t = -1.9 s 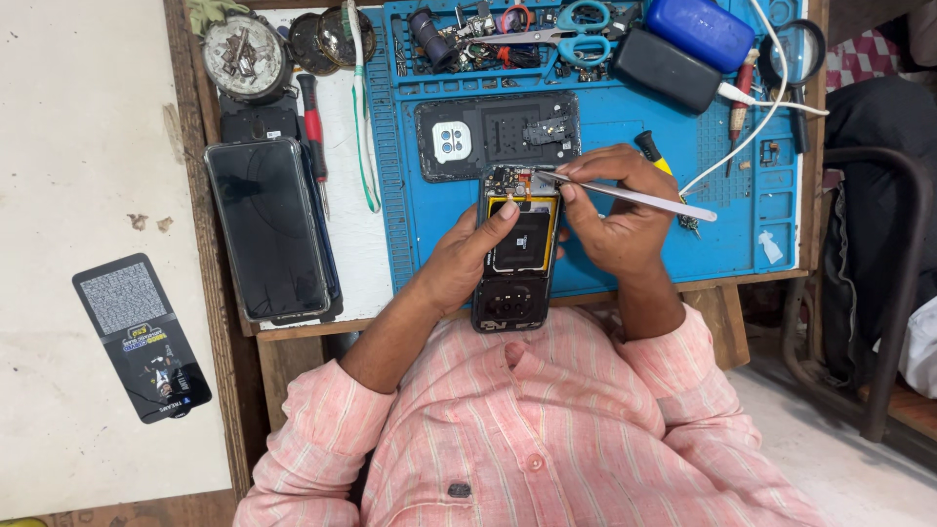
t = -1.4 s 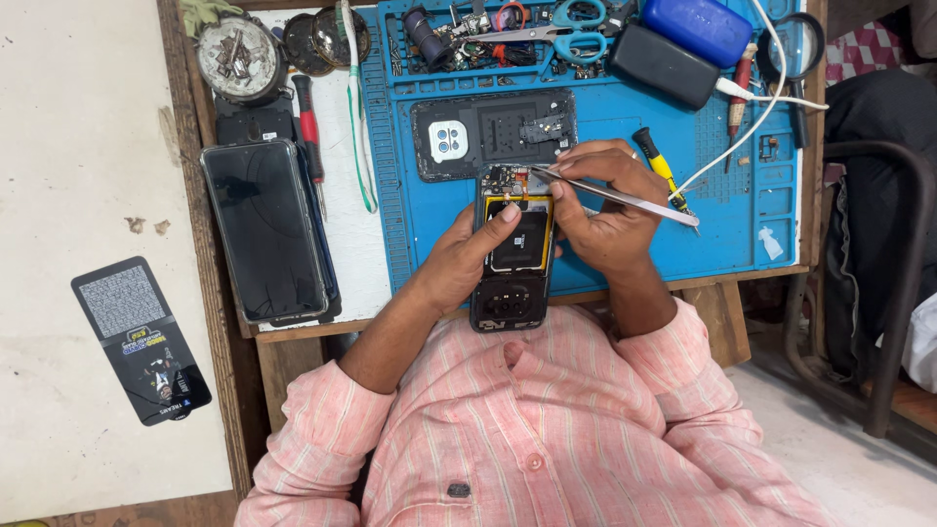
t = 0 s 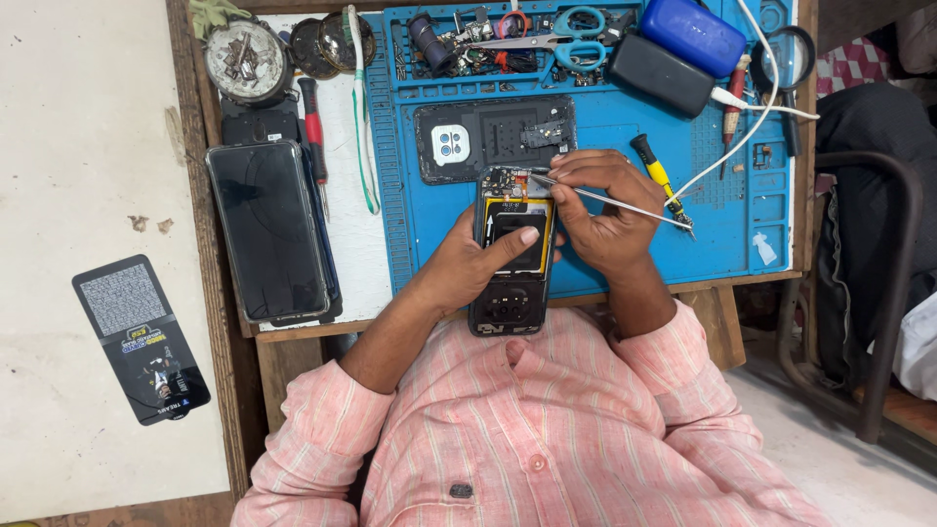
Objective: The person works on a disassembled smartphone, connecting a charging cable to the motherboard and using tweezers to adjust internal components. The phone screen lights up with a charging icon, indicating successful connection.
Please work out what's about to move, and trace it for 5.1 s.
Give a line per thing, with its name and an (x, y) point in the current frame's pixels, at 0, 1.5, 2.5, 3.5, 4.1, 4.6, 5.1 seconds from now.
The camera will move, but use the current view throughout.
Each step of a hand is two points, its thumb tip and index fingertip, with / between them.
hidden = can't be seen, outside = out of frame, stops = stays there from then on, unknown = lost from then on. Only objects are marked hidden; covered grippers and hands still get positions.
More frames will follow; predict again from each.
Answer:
metal tweezers: (612, 201) (610, 216) (612, 219) (614, 215) (607, 220) (598, 231) (618, 218)
left hand: (535, 232)/(544, 205) (541, 252)/(543, 213) (543, 255)/(540, 203) (544, 260)/(544, 207) (545, 266)/(545, 218) (548, 269)/(546, 215) (524, 229)/(543, 209)

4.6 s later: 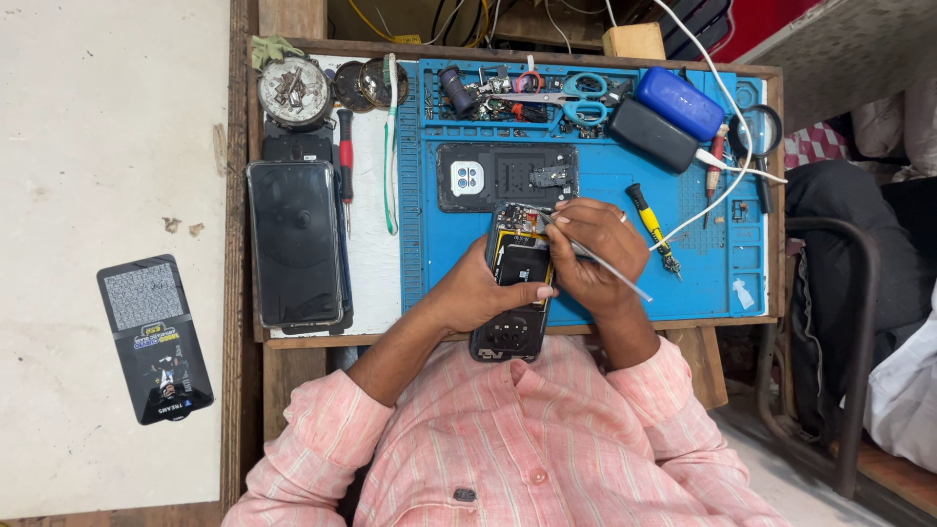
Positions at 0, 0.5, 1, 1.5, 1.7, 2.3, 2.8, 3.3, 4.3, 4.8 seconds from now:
metal tweezers: (599, 259) (618, 248) (608, 249) (605, 248) (601, 250) (627, 242) (592, 244) (589, 239) (599, 239) (602, 239)
left hand: (552, 294)/(551, 245) (532, 256)/(548, 240) (524, 242)/(544, 226) (537, 259)/(544, 234) (538, 258)/(545, 235) (530, 247)/(548, 234) (534, 251)/(548, 229) (539, 256)/(548, 232) (538, 266)/(548, 239) (528, 251)/(547, 230)
right hand: (548, 221)/(564, 222) (562, 223)/(577, 222) (548, 224)/(565, 221) (545, 223)/(564, 221) (542, 223)/(562, 221) (575, 219)/(580, 207) (548, 220)/(552, 199) (547, 218)/(551, 208) (556, 220)/(551, 212) (558, 219)/(548, 207)

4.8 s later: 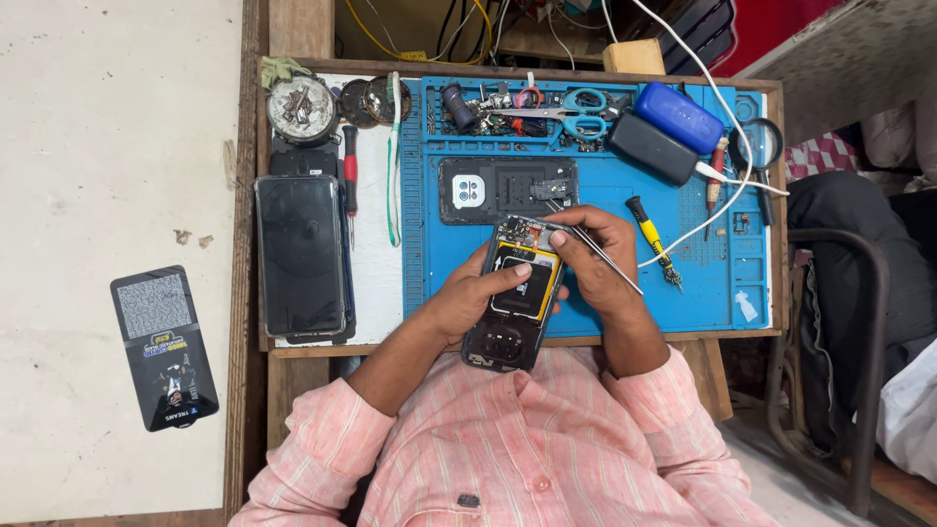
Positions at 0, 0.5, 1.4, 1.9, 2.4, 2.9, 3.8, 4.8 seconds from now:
opened black smartphone: (515, 294) (517, 295) (515, 293) (515, 294) (508, 276) (480, 254) (485, 260) (505, 280)
metal tweezers: (599, 253) (603, 251) (600, 249) (600, 249) (692, 229) (801, 220) (721, 242) (691, 262)
left hand: (526, 265)/(545, 244) (526, 274)/(536, 217) (521, 267)/(544, 243) (523, 267)/(543, 241) (506, 264)/(534, 236) (452, 242)/(493, 198) (453, 243)/(514, 213) (508, 302)/(523, 228)
right hand: (555, 234)/(546, 223) (562, 225)/(548, 222) (563, 226)/(546, 223) (563, 226)/(548, 222) (661, 196)/(662, 175) (756, 234)/(773, 262) (710, 271)/(734, 282) (512, 258)/(511, 235)

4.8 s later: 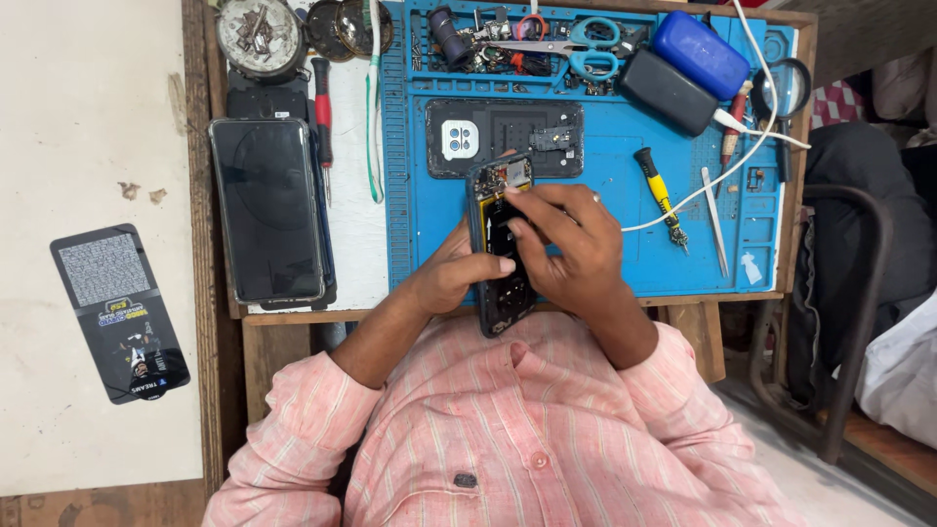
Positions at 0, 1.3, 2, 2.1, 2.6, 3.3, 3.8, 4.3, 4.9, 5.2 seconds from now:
opened black smartphone: (502, 244) (502, 254) (501, 250) (501, 251) (503, 252) (503, 253) (502, 261) (495, 246) (492, 265) (492, 280)
left hand: (505, 269)/(522, 186) (518, 278)/(507, 159) (515, 275)/(503, 153) (519, 275)/(503, 155) (529, 279)/(507, 158) (529, 281)/(513, 167) (538, 285)/(502, 154) (517, 242)/(491, 148) (503, 250)/(539, 231) (508, 265)/(536, 249)
right hand: (512, 221)/(513, 195) (514, 215)/(505, 191) (515, 213)/(501, 191) (516, 217)/(501, 192) (520, 219)/(500, 192) (520, 219)/(499, 195) (521, 212)/(519, 192) (584, 210)/(588, 186) (595, 215)/(601, 208) (587, 219)/(591, 209)

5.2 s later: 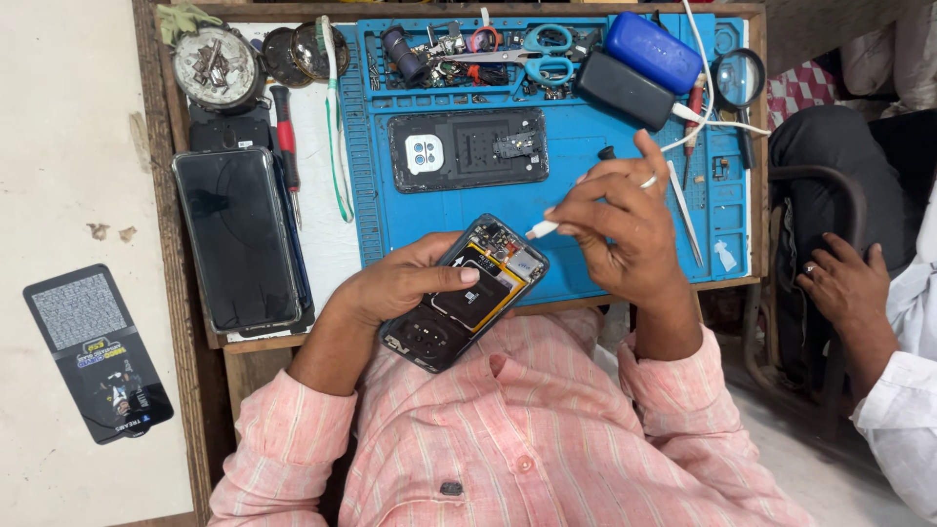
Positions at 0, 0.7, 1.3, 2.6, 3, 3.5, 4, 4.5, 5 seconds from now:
opened black smartphone: (464, 293) (465, 304) (463, 308) (455, 294) (456, 292) (455, 296) (453, 291) (471, 279) (460, 189)
white charging cable: (694, 132) (686, 122) (678, 135) (665, 138) stops
left hand: (477, 277)/(506, 257) (486, 289)/(515, 277) (487, 289)/(520, 262) (480, 270)/(506, 239) (479, 266)/(508, 230) (483, 270)/(511, 244) (452, 218)/(500, 217) (393, 179)/(492, 189) (449, 220)/(457, 234)
right hand: (551, 225)/(553, 215) (552, 247)/(549, 243) (546, 260)/(539, 252) (585, 506)/(577, 489) outside (529, 282)/(538, 275) (538, 250)/(522, 238) (531, 255)/(527, 241) (522, 234)/(514, 224)

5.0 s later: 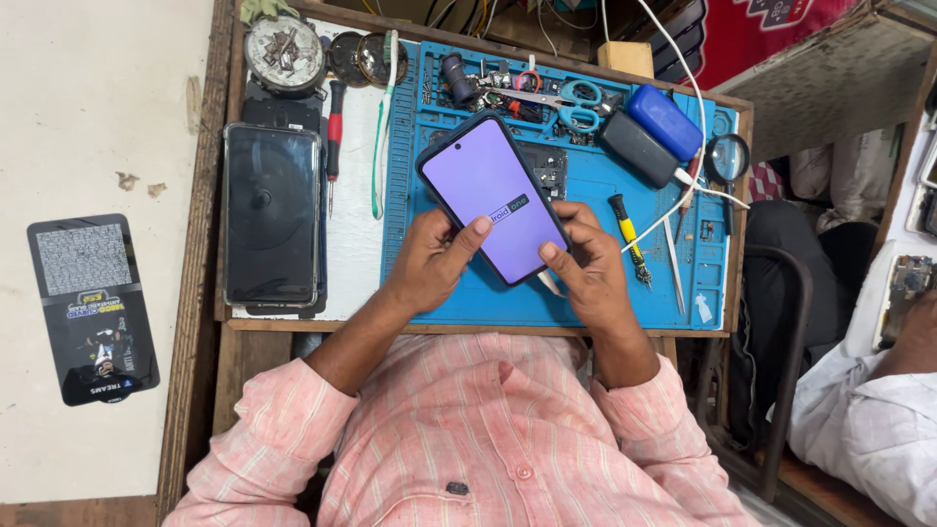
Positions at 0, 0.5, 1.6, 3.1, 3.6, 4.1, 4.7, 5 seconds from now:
left hand: (484, 225)/(484, 242) (490, 219)/(484, 243) (501, 246)/(492, 229) (455, 227)/(481, 231) (452, 229)/(478, 232) (451, 234)/(477, 235) (451, 241)/(479, 236) (453, 243)/(483, 238)
right hand: (545, 249)/(536, 241) (547, 256)/(533, 242) (542, 269)/(526, 251) (548, 278)/(536, 254) (548, 280)/(535, 257) (546, 280)/(534, 258) stops

